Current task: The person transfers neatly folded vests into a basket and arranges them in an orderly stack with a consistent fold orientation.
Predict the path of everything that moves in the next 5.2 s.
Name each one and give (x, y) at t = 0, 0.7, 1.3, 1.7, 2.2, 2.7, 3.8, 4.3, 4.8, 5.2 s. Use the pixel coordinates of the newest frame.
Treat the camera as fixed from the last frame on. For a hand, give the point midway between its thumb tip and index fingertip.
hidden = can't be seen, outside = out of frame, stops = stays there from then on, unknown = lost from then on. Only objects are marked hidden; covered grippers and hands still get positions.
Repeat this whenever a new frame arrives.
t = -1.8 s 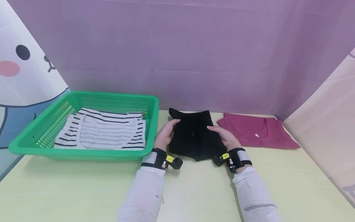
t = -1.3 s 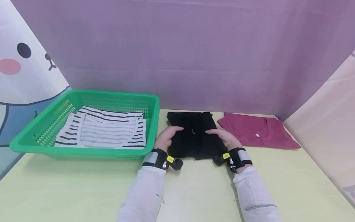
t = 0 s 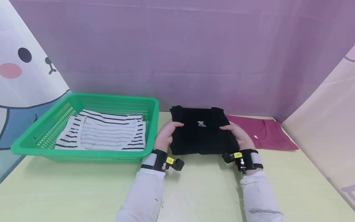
black folded vest with white logo: (202, 130) (210, 127) (207, 124) (201, 124) (194, 126) (181, 128) (154, 135) (145, 138) (142, 139) (139, 140)
left hand: (177, 122) (189, 115) (186, 108) (180, 107) (172, 111) (156, 115) (129, 121) (118, 126) stops
right hand: (218, 123) (226, 121) (222, 118) (219, 115) (213, 114) (202, 116) (180, 124) (172, 127) (170, 128) (167, 127)

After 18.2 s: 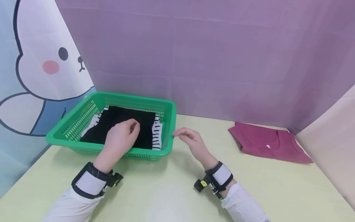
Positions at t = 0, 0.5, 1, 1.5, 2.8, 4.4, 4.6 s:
left hand: (138, 126) (138, 126) (137, 127) (169, 141) (206, 141) (214, 132) (219, 133)
right hand: (175, 136) (195, 143) (225, 146) (227, 145) (229, 145) (270, 137) unknown

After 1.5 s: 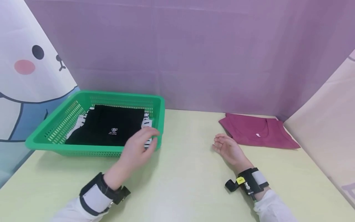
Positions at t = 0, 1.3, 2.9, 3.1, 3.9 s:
left hand: (157, 137) (196, 134) (205, 125) (209, 126) unknown
right hand: (217, 138) (219, 138) (259, 127) unknown

